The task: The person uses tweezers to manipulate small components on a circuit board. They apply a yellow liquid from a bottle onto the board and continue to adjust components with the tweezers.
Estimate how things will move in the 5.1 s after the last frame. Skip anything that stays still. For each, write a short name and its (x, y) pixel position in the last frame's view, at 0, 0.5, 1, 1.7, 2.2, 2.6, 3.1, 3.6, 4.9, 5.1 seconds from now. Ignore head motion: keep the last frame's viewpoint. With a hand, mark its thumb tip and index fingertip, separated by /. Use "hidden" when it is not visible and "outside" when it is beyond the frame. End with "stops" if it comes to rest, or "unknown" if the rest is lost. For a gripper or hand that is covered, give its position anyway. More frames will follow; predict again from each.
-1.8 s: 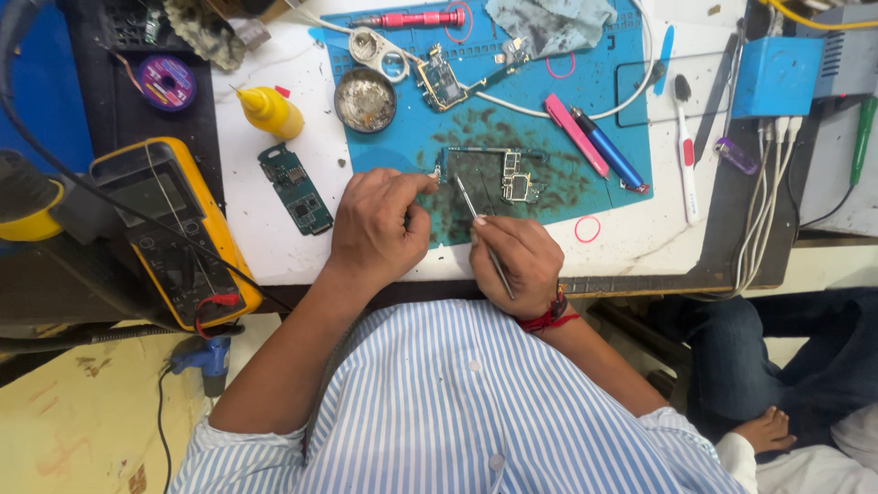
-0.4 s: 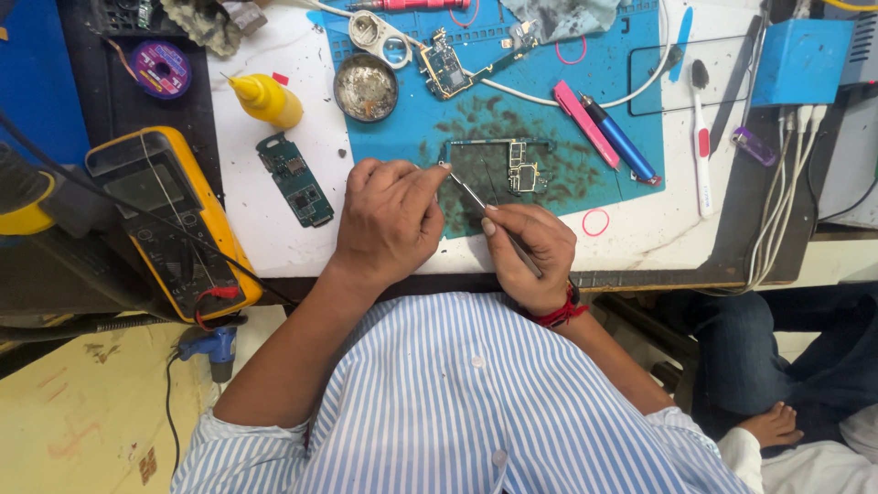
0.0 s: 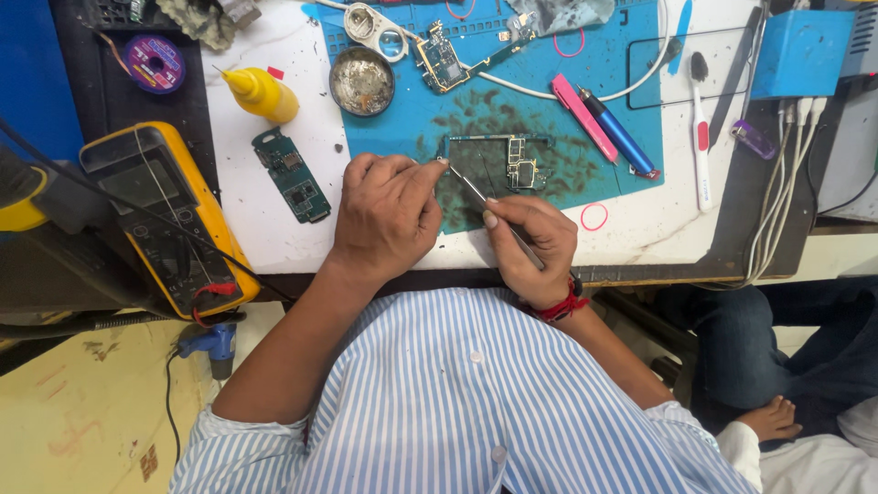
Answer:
metal tweezers: (495, 217) (528, 200) (534, 194) (525, 191) (510, 193) (506, 196) (506, 195) (507, 198) (505, 202) (503, 204)
left hand: (426, 191)/(441, 163) (442, 196)/(441, 180) (441, 195)/(434, 177) (439, 194)/(431, 169) (437, 192)/(434, 160) stops
right hand: (494, 219)/(492, 206) (521, 209)/(523, 189) (523, 201)/(530, 178) (515, 191)/(521, 174) (498, 195)/(501, 182) (494, 198)/(496, 185) (493, 196)/(494, 183) (495, 199)/(497, 186) (494, 206)/(493, 192) (494, 208)/(496, 195)

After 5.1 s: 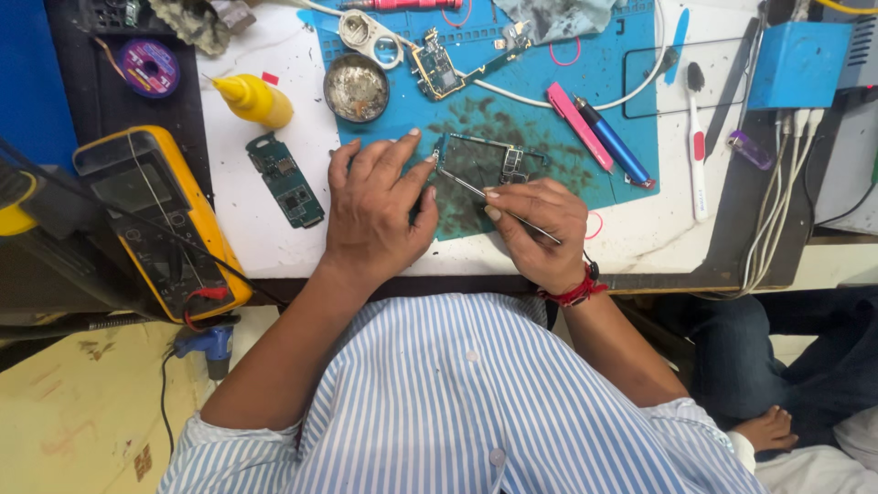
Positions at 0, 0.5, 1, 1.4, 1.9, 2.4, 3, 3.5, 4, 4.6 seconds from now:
metal tweezers: (499, 206) (496, 197) (494, 196) (503, 192) (500, 184) (494, 187) (500, 188) (517, 189) (534, 204) (519, 211)
left hand: (428, 194)/(429, 161) (433, 197)/(432, 163) (434, 194)/(432, 162) (432, 193)/(432, 162) (432, 193)/(431, 164) (432, 192)/(432, 161) (430, 191)/(431, 160) (434, 195)/(427, 172) (449, 204)/(447, 179) (458, 206)/(445, 195)
right hand: (490, 210)/(491, 196) (490, 204)/(489, 187) (486, 206)/(484, 189) (490, 200)/(491, 182) (487, 195)/(489, 177) (485, 197)/(483, 177) (488, 196)/(490, 178) (506, 193)/(512, 178) (521, 207)/(528, 191) (513, 216)/(513, 196)

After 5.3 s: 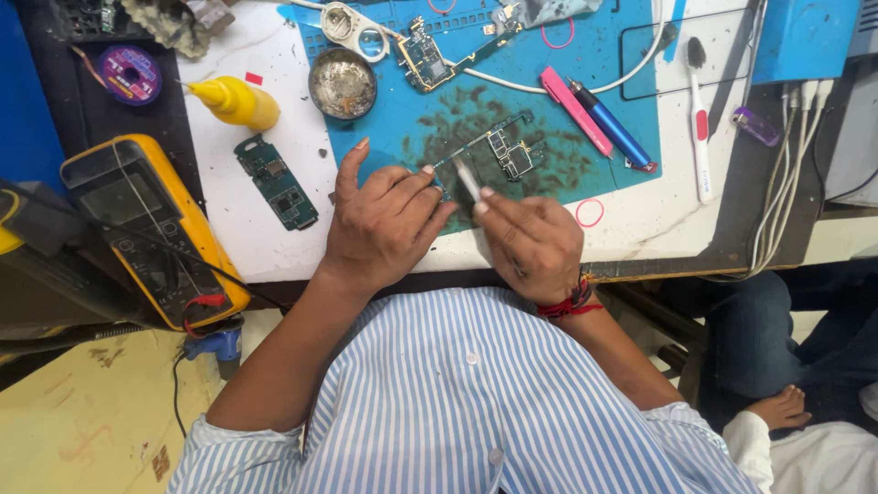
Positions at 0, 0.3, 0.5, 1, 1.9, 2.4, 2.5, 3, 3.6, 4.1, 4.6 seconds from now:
metal tweezers: (490, 215) (490, 213) (490, 217) (507, 207) (476, 226) (482, 218) (480, 220) (484, 226) (496, 219) (513, 218) (574, 198)
left hand: (449, 204)/(435, 193) (448, 205)/(435, 192) (449, 205)/(434, 193) (449, 205)/(430, 197) (446, 205)/(428, 199) (446, 205)/(427, 201) (445, 204)/(428, 201) (446, 206)/(427, 198) (445, 205)/(422, 192) (440, 201)/(439, 186) (454, 231)/(438, 224)
right hand: (492, 221)/(483, 200) (488, 225)/(478, 207) (490, 227)/(480, 209) (497, 214)/(503, 193) (478, 227)/(471, 210) (476, 223)/(473, 207) (477, 226)/(471, 211) (481, 229)/(478, 215) (488, 218)/(488, 208) (515, 218)/(510, 205) (587, 163)/(550, 202)

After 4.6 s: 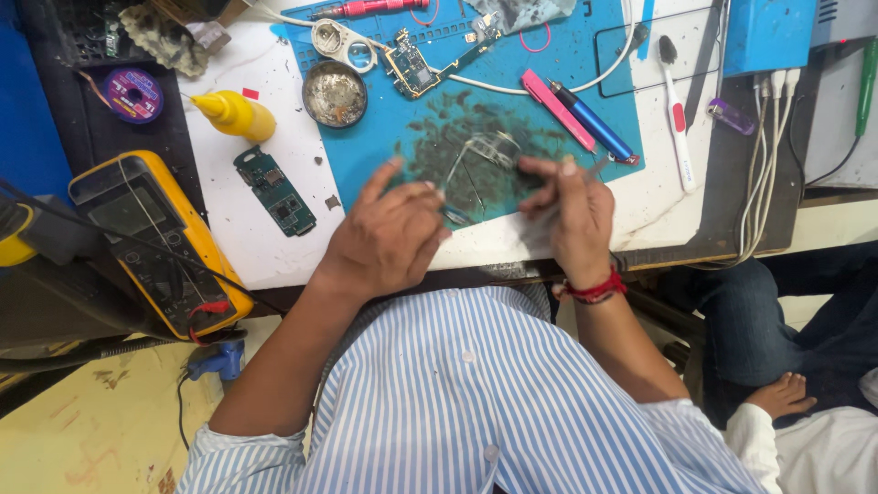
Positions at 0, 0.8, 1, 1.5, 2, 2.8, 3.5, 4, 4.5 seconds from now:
metal tweezers: (562, 196) (540, 199) (516, 199) (509, 199) (508, 198) (552, 192) (485, 206) (477, 211) (475, 213)
L-shaped phone circuit board with silver shield frames: (484, 150) (452, 149) (453, 149) (452, 149) (451, 148) (466, 144) (423, 157) stops
left hand: (447, 230)/(432, 225) (428, 198)/(425, 180) (424, 196)/(424, 177) (426, 199)/(426, 177) (430, 205)/(430, 185) (449, 167)/(461, 121) (422, 184)/(418, 171) stops
right hand: (573, 162)/(540, 202) (508, 204)/(513, 178) (491, 203)/(491, 180) (475, 203)/(476, 183) (480, 202)/(479, 184) (523, 182)/(530, 169) (453, 193)/(457, 183) (456, 197)/(453, 187) (452, 198)/(449, 190)

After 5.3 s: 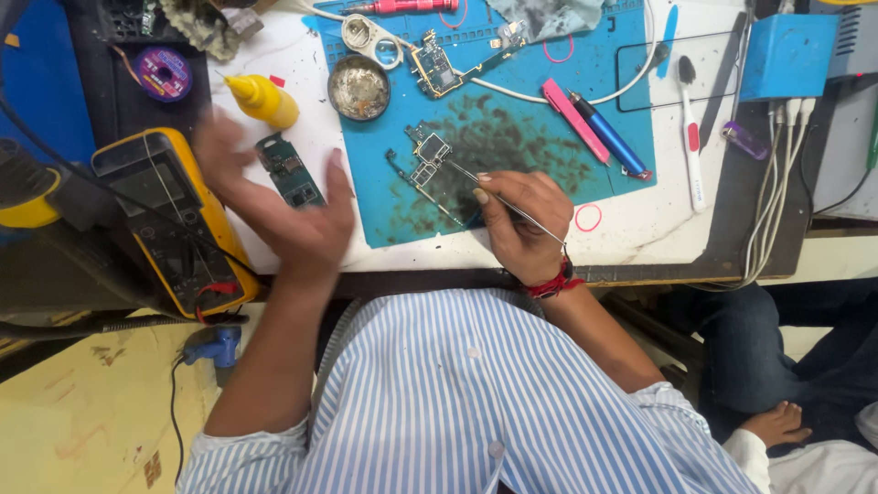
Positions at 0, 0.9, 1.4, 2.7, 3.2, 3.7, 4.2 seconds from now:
metal tweezers: (503, 202) (496, 197) (490, 203) (486, 203) (484, 203) (478, 202) (475, 206)
yellow squeeze bottle: (265, 102) (371, 136) (277, 118) (266, 102) stops
left hand: (338, 155)/(244, 127) (342, 137)/(362, 123) (313, 129)/(267, 94) (425, 176)/(416, 146) stops
right hand: (480, 191)/(486, 181) (468, 185)/(474, 176) (464, 192)/(467, 181) (464, 192)/(463, 182) (462, 190)/(459, 177) (456, 190)/(455, 175) (454, 189)/(452, 177)

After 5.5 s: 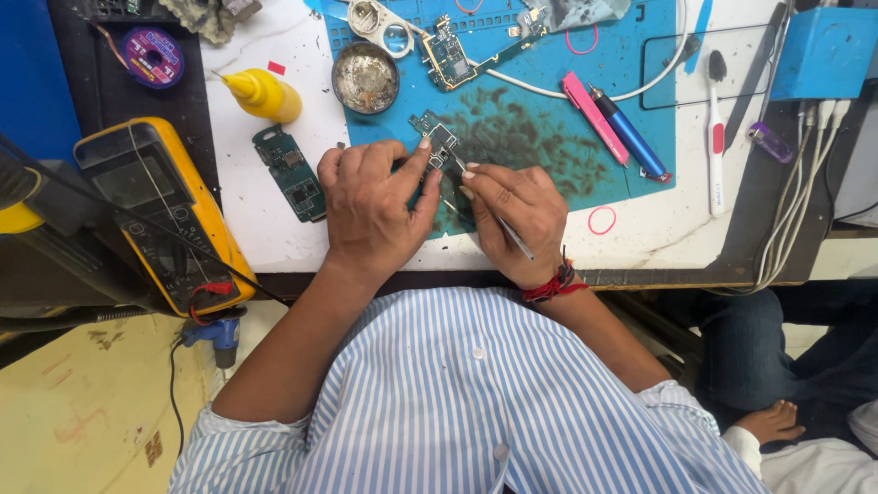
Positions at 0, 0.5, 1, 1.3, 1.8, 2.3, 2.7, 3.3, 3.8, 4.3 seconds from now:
right hand: (467, 189)/(466, 177) (466, 195)/(463, 182) (469, 195)/(469, 183) (468, 194)/(468, 183) (465, 197)/(464, 182) (465, 196)/(465, 184) (478, 199)/(483, 185) (473, 203)/(467, 185) stops

